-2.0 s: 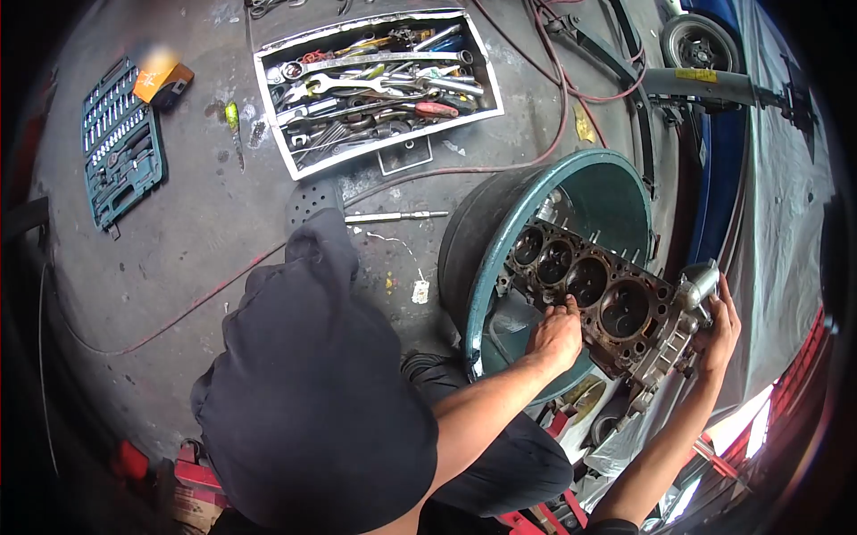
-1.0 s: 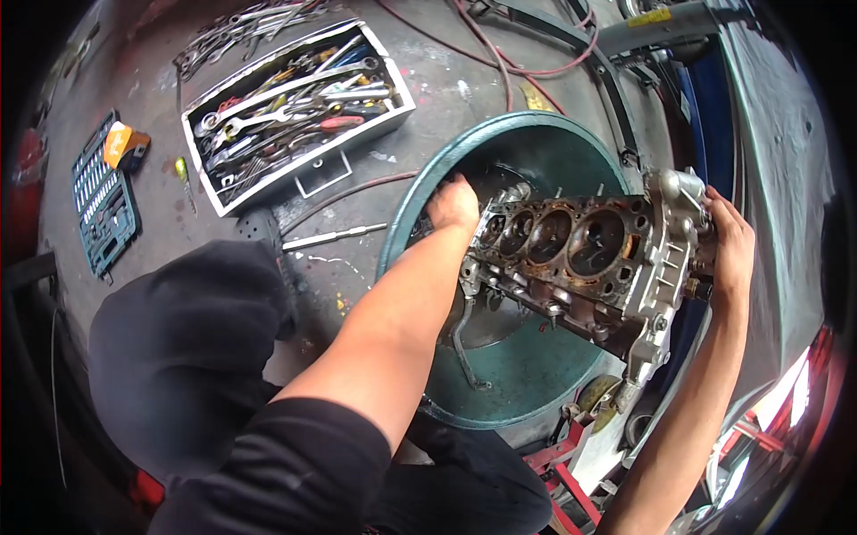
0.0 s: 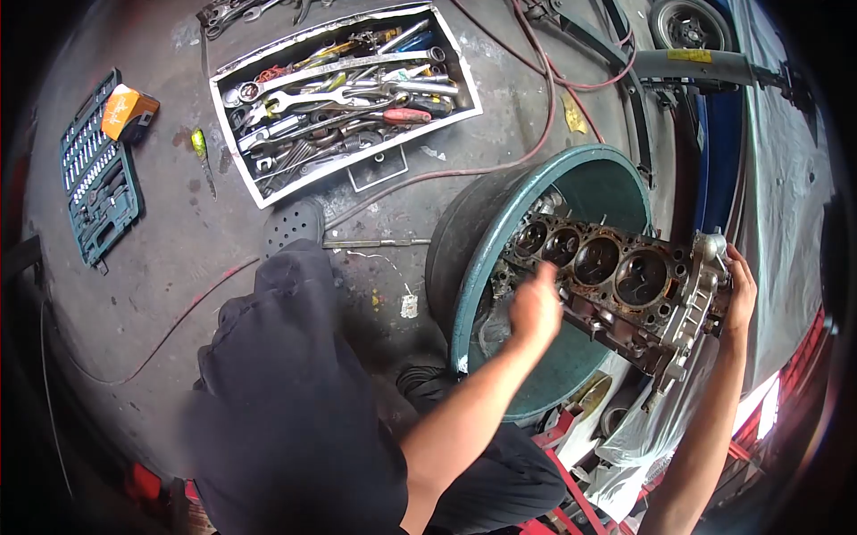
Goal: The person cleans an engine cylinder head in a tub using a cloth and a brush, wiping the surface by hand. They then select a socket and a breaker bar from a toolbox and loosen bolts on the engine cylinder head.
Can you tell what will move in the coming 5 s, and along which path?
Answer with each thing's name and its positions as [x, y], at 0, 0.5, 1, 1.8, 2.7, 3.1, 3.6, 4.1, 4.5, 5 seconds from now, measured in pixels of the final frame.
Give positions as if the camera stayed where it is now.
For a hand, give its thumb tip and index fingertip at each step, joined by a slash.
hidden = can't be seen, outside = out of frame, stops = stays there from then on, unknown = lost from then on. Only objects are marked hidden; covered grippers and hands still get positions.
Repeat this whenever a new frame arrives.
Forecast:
small dark scrubbing cloth: hidden [563, 270] [581, 270] hidden [557, 266] [582, 272] [585, 270] [584, 271] [567, 272] [552, 277]
left hand: [548, 293]/[549, 268] [563, 296]/[569, 271] [576, 312]/[584, 282] [576, 318]/[580, 281] [560, 302]/[574, 269] [576, 303]/[593, 274] [581, 297]/[598, 273] [579, 300]/[591, 273] [585, 316]/[587, 276] [575, 313]/[575, 275]

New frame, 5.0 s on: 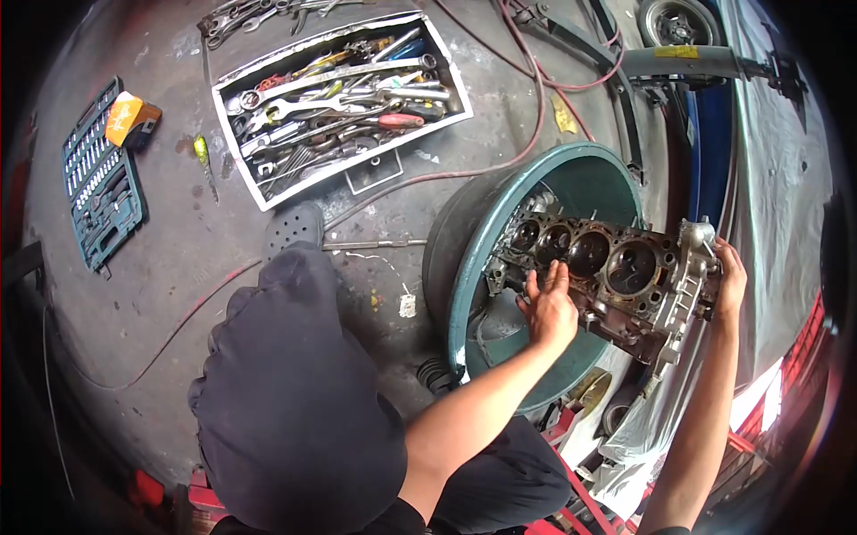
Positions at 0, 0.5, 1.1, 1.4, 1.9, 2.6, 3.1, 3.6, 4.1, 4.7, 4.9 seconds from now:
small dark scrubbing cloth: [545, 272] hidden hidden hidden [546, 269] [540, 259] [564, 267] [590, 276] [609, 292] [581, 281] [572, 278]
left hand: [568, 305]/[567, 269] [572, 314]/[577, 277] [567, 303]/[576, 268] [568, 310]/[578, 275] [562, 300]/[567, 267] [556, 288]/[561, 259] [575, 303]/[584, 271] [591, 307]/[608, 270] [602, 325]/[620, 287] [590, 326]/[605, 288] [595, 329]/[609, 291]

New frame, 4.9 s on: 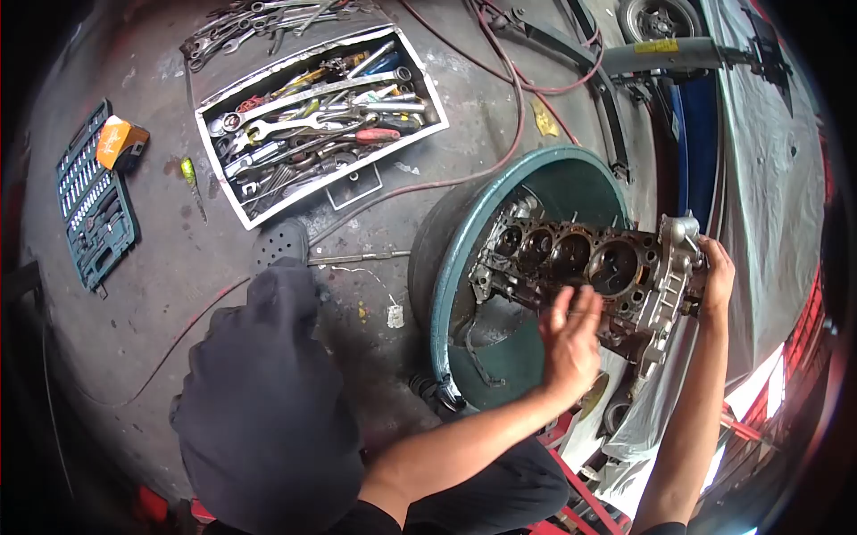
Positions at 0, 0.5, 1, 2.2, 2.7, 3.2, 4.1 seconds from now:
metal engine cylinder head: [592, 276] [591, 278] [593, 275] [622, 290] [620, 287] [598, 276] [593, 276]
small dark scrubbing cloth: [553, 282] [532, 275] [571, 274] hidden hidden hidden hidden
left hand: [578, 332]/[591, 293] [526, 296]/[528, 274] [579, 317]/[586, 286] [469, 217]/[465, 216] [522, 273]/[516, 266] [576, 323]/[591, 283] [598, 335]/[618, 302]

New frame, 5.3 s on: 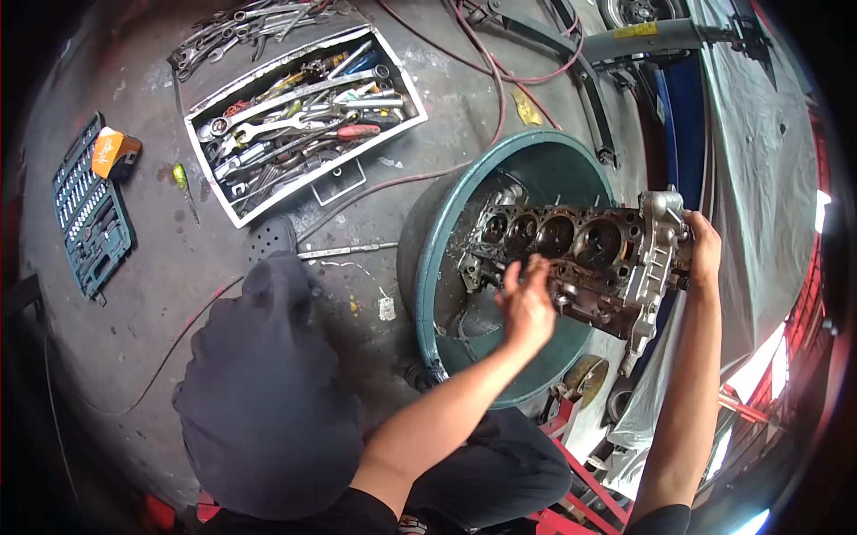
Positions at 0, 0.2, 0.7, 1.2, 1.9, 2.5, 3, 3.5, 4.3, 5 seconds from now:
left hand: [547, 293]/[552, 266] [556, 302]/[561, 274] [557, 295]/[564, 267] [545, 286]/[547, 258] [542, 282]/[546, 264] [536, 282]/[534, 262] [527, 278]/[531, 257] [530, 274]/[529, 253] [532, 275]/[528, 253] [532, 274]/[536, 257]

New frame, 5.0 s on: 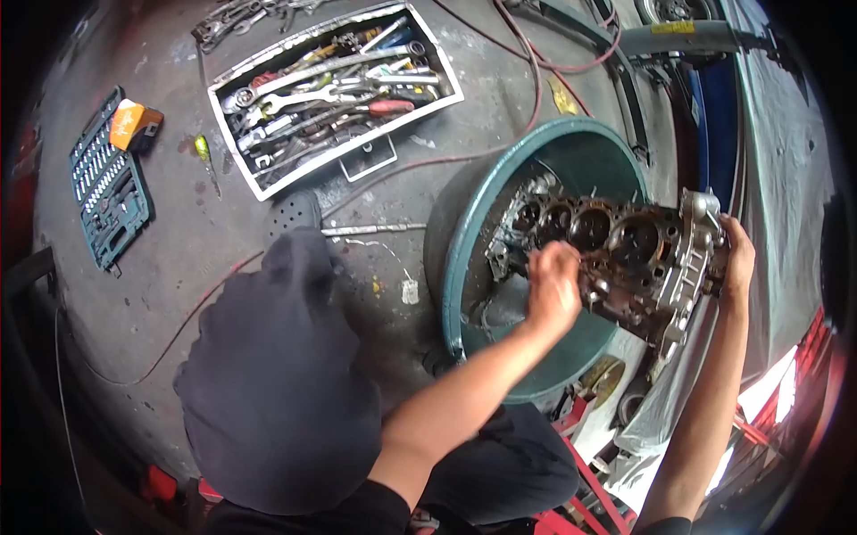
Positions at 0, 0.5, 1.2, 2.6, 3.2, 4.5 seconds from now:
small dark scrubbing cloth: hidden [567, 252] hidden [548, 256] [565, 243] [598, 271]
left hand: [565, 267]/[570, 250] [572, 278]/[576, 255] [566, 271]/[569, 247] [568, 283]/[575, 256] [559, 246]/[559, 242] [607, 282]/[593, 259]

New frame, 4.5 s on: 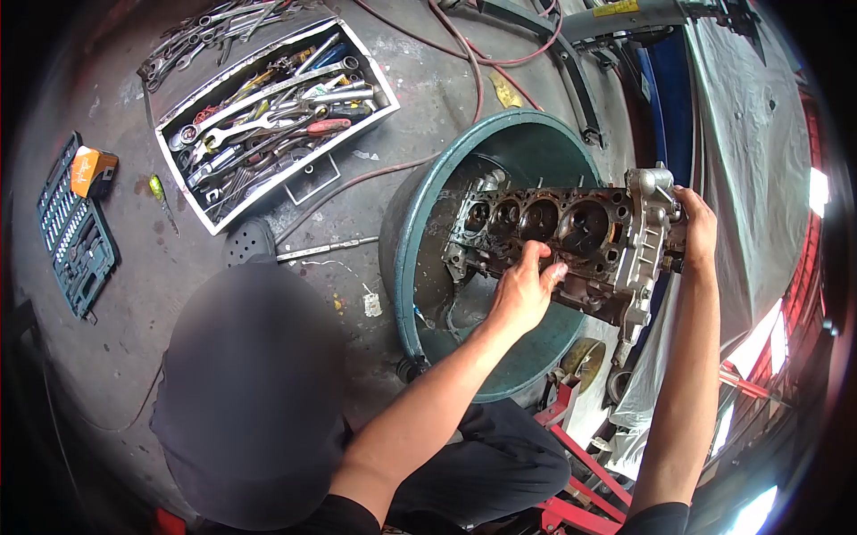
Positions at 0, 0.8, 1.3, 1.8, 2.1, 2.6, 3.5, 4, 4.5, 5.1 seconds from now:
small dark scrubbing cloth: [550, 262] hidden hidden hidden hidden hidden [577, 266] hidden hidden hidden
left hand: [561, 272]/[543, 250] [560, 272]/[556, 270] [559, 268]/[555, 266] [567, 276]/[564, 273] [539, 259]/[537, 258] [556, 258]/[554, 256] [580, 298]/[596, 266] [586, 294]/[604, 265] [575, 291]/[591, 260] [534, 284]/[547, 259]

